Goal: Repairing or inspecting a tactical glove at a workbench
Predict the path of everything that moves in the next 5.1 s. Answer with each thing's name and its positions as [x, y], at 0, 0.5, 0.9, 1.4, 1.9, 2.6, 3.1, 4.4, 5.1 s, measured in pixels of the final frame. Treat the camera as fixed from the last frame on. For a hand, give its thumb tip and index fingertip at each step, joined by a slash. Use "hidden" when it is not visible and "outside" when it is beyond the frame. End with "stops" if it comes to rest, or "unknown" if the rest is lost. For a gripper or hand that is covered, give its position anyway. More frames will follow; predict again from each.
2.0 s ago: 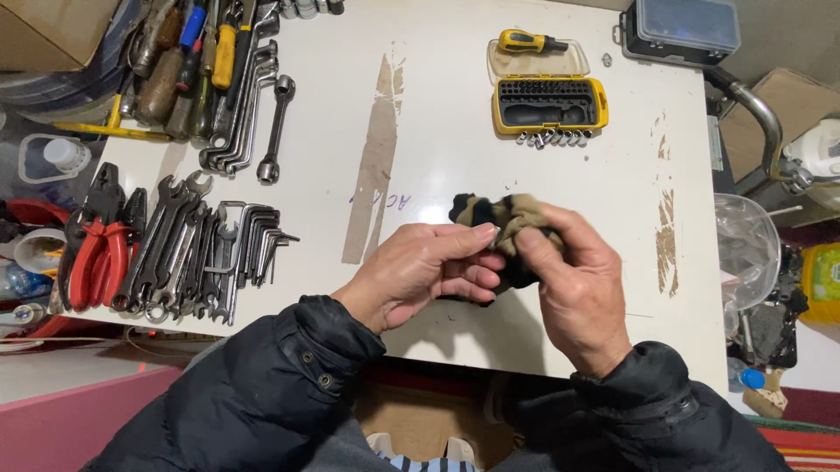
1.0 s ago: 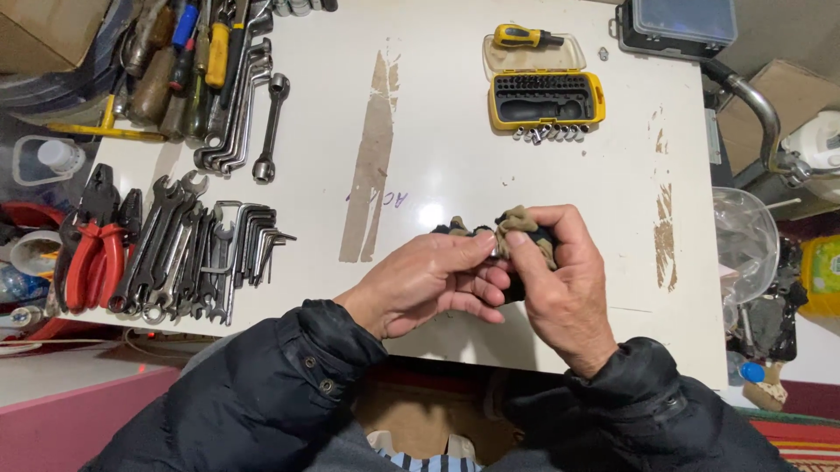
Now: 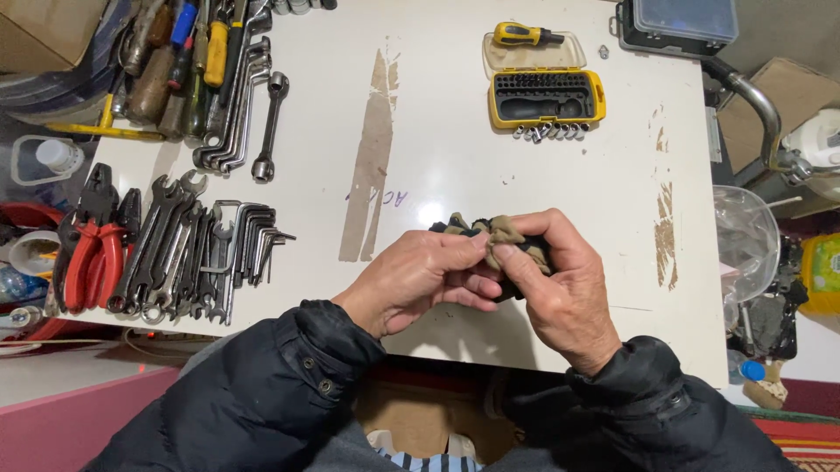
camouflage cloth (tactical glove): [507, 244] [503, 254] [497, 252] [486, 264] [490, 274] [486, 278] [488, 291] [488, 280] [484, 275]
small chrome socket: [488, 236] [485, 227] [483, 221] hidden hidden hidden hidden [465, 218] [470, 224]
left hand: [489, 236]/[502, 267] [483, 224]/[492, 230] [478, 221]/[480, 214] [473, 224]/[475, 237] [482, 224]/[481, 223] [469, 237]/[469, 235] [472, 252]/[472, 257] [451, 211]/[461, 193] [467, 211]/[464, 210]
right hand: [504, 244]/[502, 231] [503, 232]/[505, 211] [524, 223]/[522, 201] [492, 256]/[497, 233] [509, 236]/[500, 226] [496, 254]/[492, 237] [498, 280]/[495, 260] [530, 239]/[517, 209] [523, 239]/[521, 204]

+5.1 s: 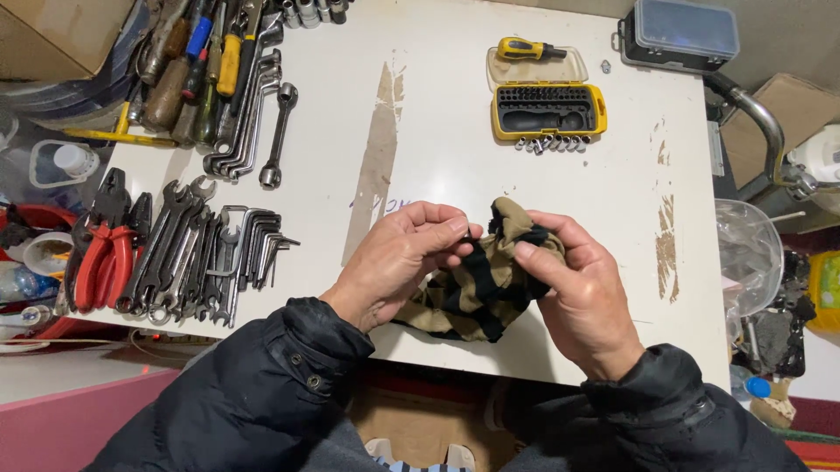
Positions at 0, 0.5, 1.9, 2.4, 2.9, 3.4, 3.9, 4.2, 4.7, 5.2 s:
camouflage cloth (tactical glove): [482, 285] [473, 292] [483, 294] [484, 305] [483, 311] [491, 316] [491, 315] [481, 321] [490, 315] [486, 314]
left hand: [465, 221]/[463, 220] [472, 233]/[474, 225] [481, 250]/[469, 260] [481, 253]/[477, 267] [482, 258]/[465, 276] [487, 268]/[479, 276] [487, 267]/[475, 278] [485, 257]/[471, 277] [487, 267]/[475, 275] [484, 261]/[471, 277]
right hand: [520, 250]/[520, 215] [489, 265]/[491, 239] [502, 262]/[498, 240] [490, 280]/[491, 260] [498, 295]/[492, 292] [503, 286]/[515, 275] [500, 284]/[516, 274] [499, 295]/[488, 288] [502, 280]/[516, 270] [496, 283]/[504, 275]

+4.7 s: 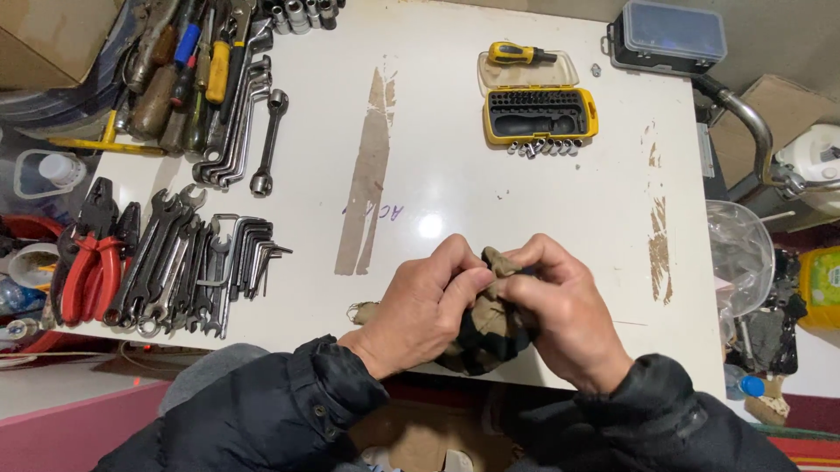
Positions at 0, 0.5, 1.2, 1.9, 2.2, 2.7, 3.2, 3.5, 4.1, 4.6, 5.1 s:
camouflage cloth (tactical glove): [487, 323] [483, 321] [479, 314] [473, 313] [475, 307] [472, 308] [471, 310] [473, 311] [473, 312] [466, 316] [467, 317]
left hand: [483, 274]/[471, 283] [479, 268]/[467, 285] [476, 254]/[478, 258] [476, 246]/[484, 249] [479, 245]/[491, 249] [478, 239]/[497, 237] [468, 237]/[478, 245] [478, 250]/[485, 257] [468, 243]/[485, 247] [470, 248]/[485, 253] [467, 251]/[484, 254]
right hand: [498, 287]/[512, 277] [492, 290]/[500, 282] [487, 277]/[494, 261] [491, 269]/[497, 254] [503, 254]/[507, 246] [492, 262]/[497, 248] [485, 272]/[490, 254] [496, 267]/[497, 249] [496, 260]/[498, 243] [488, 273]/[484, 260] [490, 274]/[483, 261]

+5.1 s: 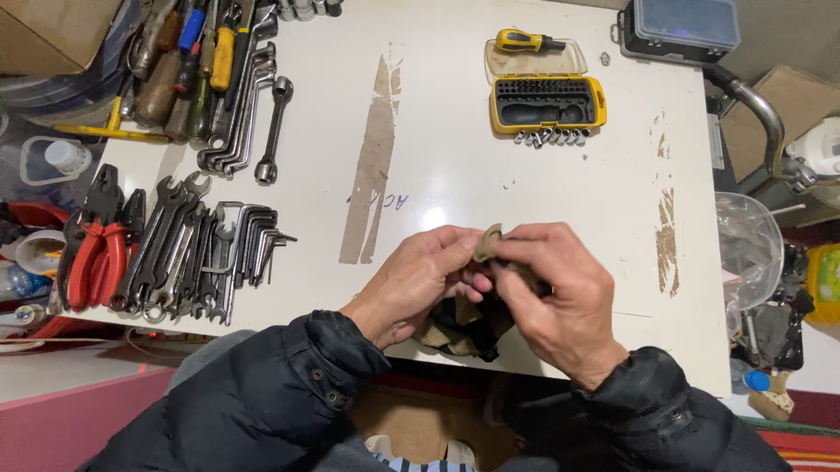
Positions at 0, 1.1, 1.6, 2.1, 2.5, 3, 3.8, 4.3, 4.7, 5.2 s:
camouflage cloth (tactical glove): [472, 304] [479, 301] [484, 294] [480, 307] [497, 307] [479, 317] [486, 301] stops
left hand: [472, 239]/[490, 242] [476, 237]/[493, 241] [478, 238]/[484, 232] [482, 237]/[481, 259] [496, 258]/[496, 256] [482, 265]/[477, 275] [482, 240]/[479, 253] [482, 240]/[476, 255] [485, 243]/[485, 246] [486, 250]/[484, 257]
right hand: [496, 262]/[489, 248] [512, 244]/[514, 225] [518, 245]/[517, 226] [496, 271]/[489, 255] [515, 275]/[507, 252] [497, 287]/[481, 274] [500, 257]/[499, 242] [499, 266]/[499, 250] [502, 264]/[506, 244] [503, 264]/[507, 244]

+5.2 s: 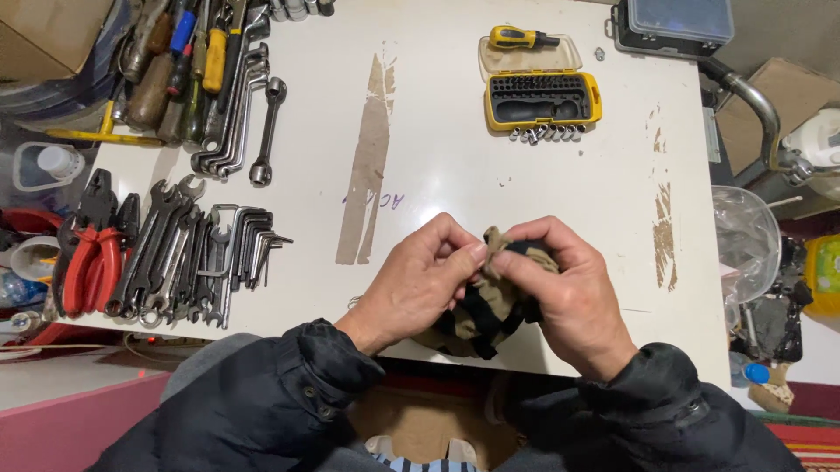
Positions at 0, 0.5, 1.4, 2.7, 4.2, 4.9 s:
camouflage cloth (tactical glove): [484, 299] [484, 274] [457, 287] [477, 289] [485, 290] [486, 290]
left hand: [482, 249]/[480, 256] [476, 256]/[476, 256] [462, 220]/[450, 241] [483, 255]/[480, 260] [490, 261]/[486, 272] [487, 256]/[482, 267]
right hand: [499, 263]/[503, 242] [534, 218]/[528, 202] [490, 261]/[465, 236] [501, 271]/[507, 256] [508, 276]/[515, 258] [508, 274]/[517, 264]

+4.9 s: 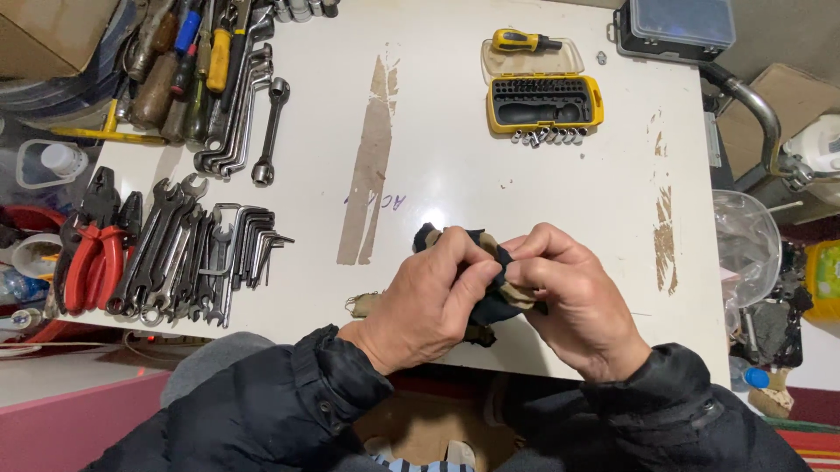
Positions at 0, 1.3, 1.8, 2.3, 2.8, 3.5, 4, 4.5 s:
left hand: [489, 257]/[485, 268] [469, 255]/[467, 257] [485, 257]/[479, 260] [486, 263]/[478, 266] [476, 264]/[464, 268] [477, 263]/[462, 268] [484, 258]/[470, 267] [491, 261]/[473, 270]
right hand: [510, 276]/[519, 266] [495, 277]/[492, 276] [502, 268]/[508, 265] [511, 270]/[525, 267] [495, 283]/[496, 287] [496, 284]/[493, 286] [499, 283]/[501, 280] [510, 272]/[513, 266]

